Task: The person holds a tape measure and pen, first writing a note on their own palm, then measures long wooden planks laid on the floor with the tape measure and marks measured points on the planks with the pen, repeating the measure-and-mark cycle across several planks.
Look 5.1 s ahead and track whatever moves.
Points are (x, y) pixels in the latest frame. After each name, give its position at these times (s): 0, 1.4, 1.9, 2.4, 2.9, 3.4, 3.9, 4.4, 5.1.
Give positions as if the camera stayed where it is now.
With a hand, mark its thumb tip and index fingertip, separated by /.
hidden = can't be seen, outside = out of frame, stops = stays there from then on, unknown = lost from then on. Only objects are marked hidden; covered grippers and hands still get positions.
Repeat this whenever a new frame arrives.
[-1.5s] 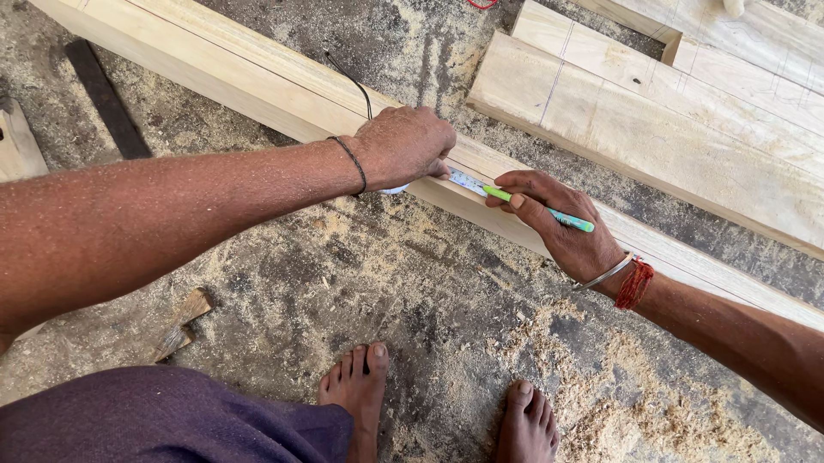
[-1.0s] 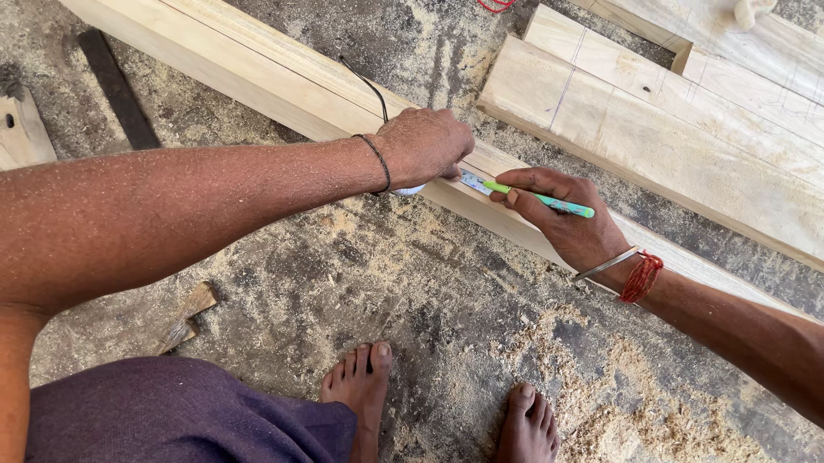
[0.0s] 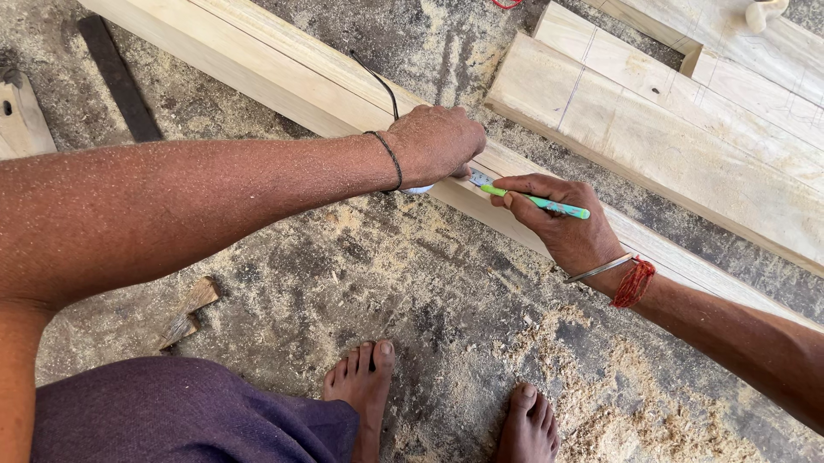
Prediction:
white tape measure with steel blade: (418, 188) (418, 187) (429, 184) (403, 150) (293, 55) (263, 69) outside outside (313, 100)
green and teal pen: (537, 202) (535, 203) (659, 188) (643, 236) (517, 134) (501, 132) (509, 62) (516, 85) (634, 230)
left hand: (466, 181)/(451, 164) (465, 181)/(454, 163) (471, 177)/(461, 158) (441, 147)/(419, 131) (345, 40)/(323, 39) (324, 62)/(302, 45) outside (283, 60)/(254, 56) (373, 57)/(361, 54)
right hand: (507, 198)/(494, 189) (505, 200)/(495, 191) (621, 171)/(605, 204) (623, 246)/(628, 243) (500, 166)/(505, 165) (486, 162)/(491, 164) (489, 90)/(490, 106) (500, 119)/(504, 137) (597, 242)/(598, 247)

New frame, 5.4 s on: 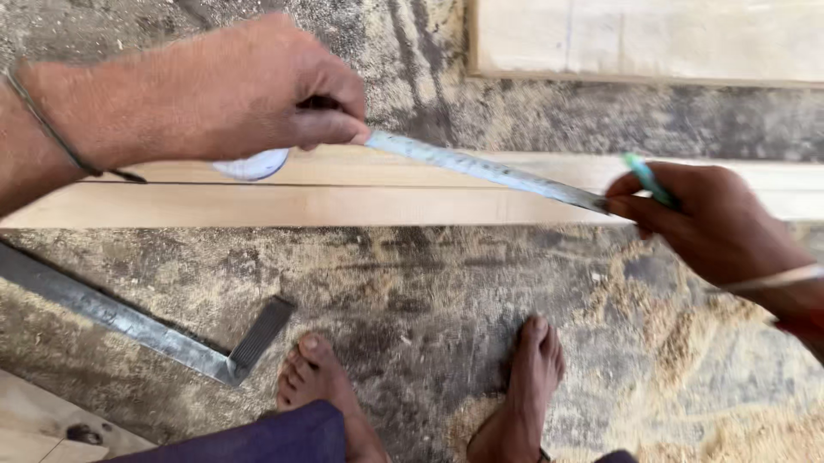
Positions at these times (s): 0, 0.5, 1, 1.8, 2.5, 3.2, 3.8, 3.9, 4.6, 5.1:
white tape measure with steel blade: (252, 162) (213, 206) (214, 195) (236, 214) (242, 211) (252, 215) (257, 215) (256, 221) stops
green and teal pen: (649, 181) (540, 135) (539, 134) (555, 146) (556, 142) (561, 138) (571, 129) (597, 104) (459, 184) (452, 188)
left hand: (359, 140)/(341, 129) (277, 166)/(259, 166) (280, 158)/(262, 157) (287, 172)/(269, 169) (292, 171)/(273, 162) (297, 174)/(282, 169) (296, 161)/(289, 166) stops
right hand: (623, 210)/(618, 212) (523, 159)/(526, 160) (521, 156)/(522, 155) (535, 174)/(534, 173) (534, 171)/(534, 166) (538, 170)/(536, 163) (543, 160)/(537, 156) (564, 120)/(554, 132) (417, 174)/(400, 167) (410, 183)/(398, 179)

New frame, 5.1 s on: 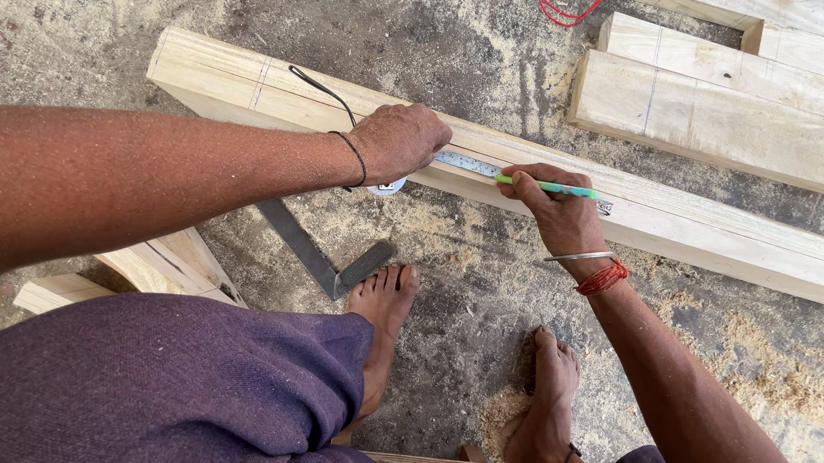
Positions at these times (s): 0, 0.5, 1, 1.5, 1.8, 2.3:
white tape measure with steel blade: (386, 185) (386, 184) (386, 184) (390, 182) (368, 171) (297, 144)
green and teal pen: (547, 186) (545, 187) (545, 186) (596, 164) (597, 165) (550, 150)
left hand: (432, 150)/(424, 154) (432, 150)/(424, 153) (433, 151)/(427, 151) (434, 151)/(428, 153) (415, 135)/(404, 139) (345, 117)/(330, 115)
right hand: (518, 174)/(505, 175) (514, 176)/(503, 176) (514, 175)/(503, 175) (570, 141)/(549, 167) (572, 176)/(581, 180) (522, 169)/(524, 172)

